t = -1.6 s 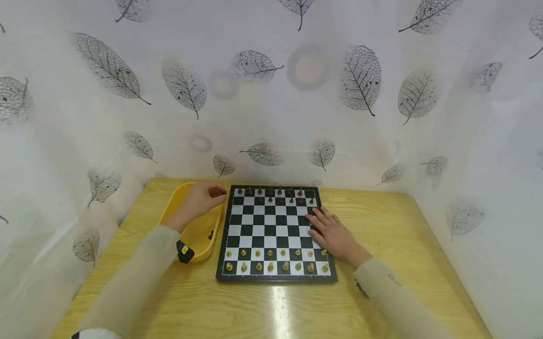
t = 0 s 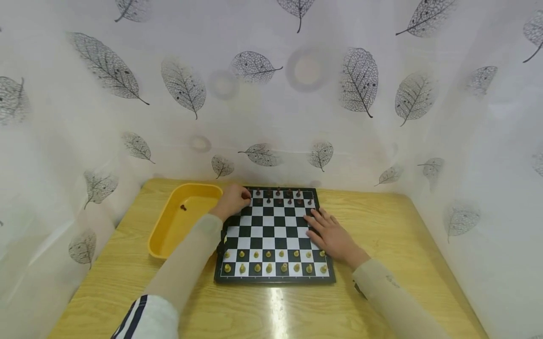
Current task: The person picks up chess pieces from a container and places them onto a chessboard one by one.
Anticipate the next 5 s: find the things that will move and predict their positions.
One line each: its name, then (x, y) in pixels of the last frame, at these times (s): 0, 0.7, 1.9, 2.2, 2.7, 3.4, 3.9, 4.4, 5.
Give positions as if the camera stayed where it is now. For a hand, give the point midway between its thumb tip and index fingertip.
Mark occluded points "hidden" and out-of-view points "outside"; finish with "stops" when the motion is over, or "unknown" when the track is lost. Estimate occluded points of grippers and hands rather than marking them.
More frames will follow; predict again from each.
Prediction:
left hand: (250, 199) (249, 200) (217, 199) (211, 208) (209, 225) (208, 233) stops

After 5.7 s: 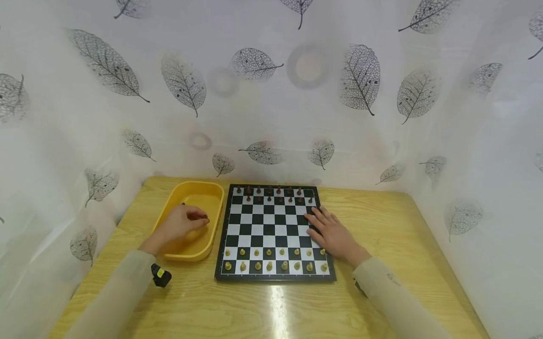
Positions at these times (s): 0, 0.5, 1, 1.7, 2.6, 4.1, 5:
dark brown chess rook: (207, 220) (212, 199) (228, 192) (258, 188) (286, 185) (309, 189) (310, 193)
left hand: (207, 221) (212, 203) (229, 193) (259, 188) (288, 187) (312, 189) (311, 193)

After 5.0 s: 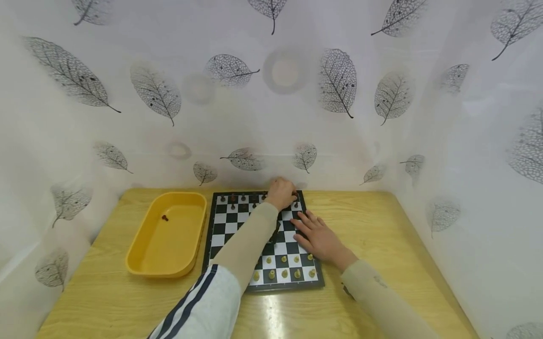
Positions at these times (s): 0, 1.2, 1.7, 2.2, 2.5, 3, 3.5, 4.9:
dark brown chess pawn: (165, 218) (165, 218) (165, 218) (165, 218) (165, 218) (165, 218) (166, 221) (190, 192)
left hand: (296, 197) (245, 177) (202, 191) (179, 204) (171, 208) (168, 216) (166, 223) (194, 193)

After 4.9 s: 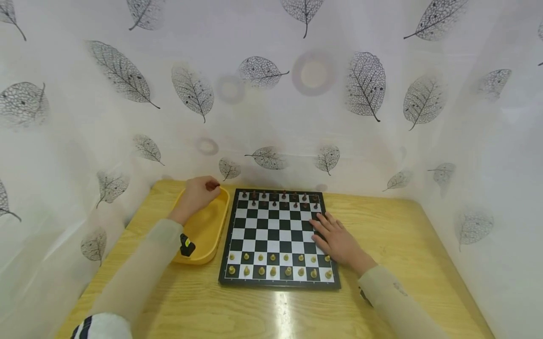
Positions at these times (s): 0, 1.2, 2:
dark brown chess pawn: (216, 186) (242, 195) (243, 200)
left hand: (219, 188) (243, 196) (244, 199)

